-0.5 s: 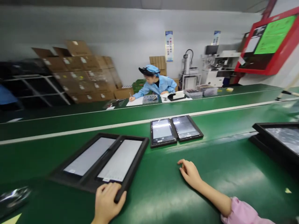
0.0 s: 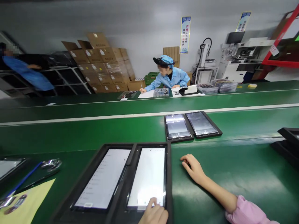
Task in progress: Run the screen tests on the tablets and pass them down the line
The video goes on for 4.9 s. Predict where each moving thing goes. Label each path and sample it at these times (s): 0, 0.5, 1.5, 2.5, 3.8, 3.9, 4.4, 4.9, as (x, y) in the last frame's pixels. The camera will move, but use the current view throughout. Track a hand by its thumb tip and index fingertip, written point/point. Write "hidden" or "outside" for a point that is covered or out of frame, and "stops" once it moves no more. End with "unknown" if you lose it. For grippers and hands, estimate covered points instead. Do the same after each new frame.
deep black foam tray with two tablets: (136, 163) (155, 180) (160, 176) (158, 179) (161, 183) stops
right hand: (183, 162)/(181, 161) (191, 155)/(192, 147) (181, 214)/(169, 178) (184, 189)/(175, 179) (186, 176)/(181, 173) (186, 175)/(180, 172) (179, 183)/(176, 176) (185, 151)/(183, 148)

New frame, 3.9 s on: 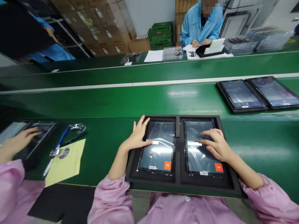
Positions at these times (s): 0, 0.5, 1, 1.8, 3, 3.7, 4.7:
left hand: (154, 139)/(149, 117) (157, 130)/(161, 121) (169, 133)/(175, 125) (168, 131)/(169, 132) (164, 121)/(161, 124) (165, 123)/(159, 123) (162, 129)/(161, 122)
right hand: (207, 147)/(199, 142) (199, 152)/(193, 145) (205, 124)/(201, 121) (209, 124)/(205, 128) (206, 119)/(207, 124) (202, 118)/(209, 123) (203, 134)/(207, 122)

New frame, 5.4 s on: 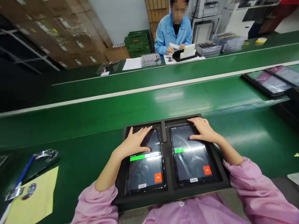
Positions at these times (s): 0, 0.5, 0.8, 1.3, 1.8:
left hand: (151, 148)/(152, 127) (131, 146)/(140, 130) (130, 146)/(140, 131) (140, 150)/(144, 129) (144, 144)/(144, 132)
right hand: (186, 134)/(186, 120) (192, 146)/(185, 121) (191, 146)/(185, 120) (190, 136)/(187, 117) (181, 157)/(180, 152)

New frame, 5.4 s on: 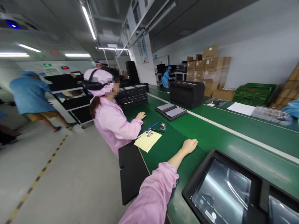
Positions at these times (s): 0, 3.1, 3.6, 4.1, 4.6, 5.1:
deep black foam tray with two tablets: (259, 202) hidden hidden hidden (265, 165) (283, 173)

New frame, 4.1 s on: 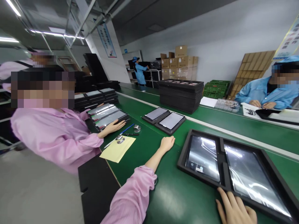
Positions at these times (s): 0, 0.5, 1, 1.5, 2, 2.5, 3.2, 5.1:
deep black foam tray with two tablets: hidden (223, 150) (234, 155) stops
flat black foam tray with two tablets: (164, 118) (164, 118) (164, 118) (164, 118) (164, 118) (164, 118) (164, 118) (185, 162)

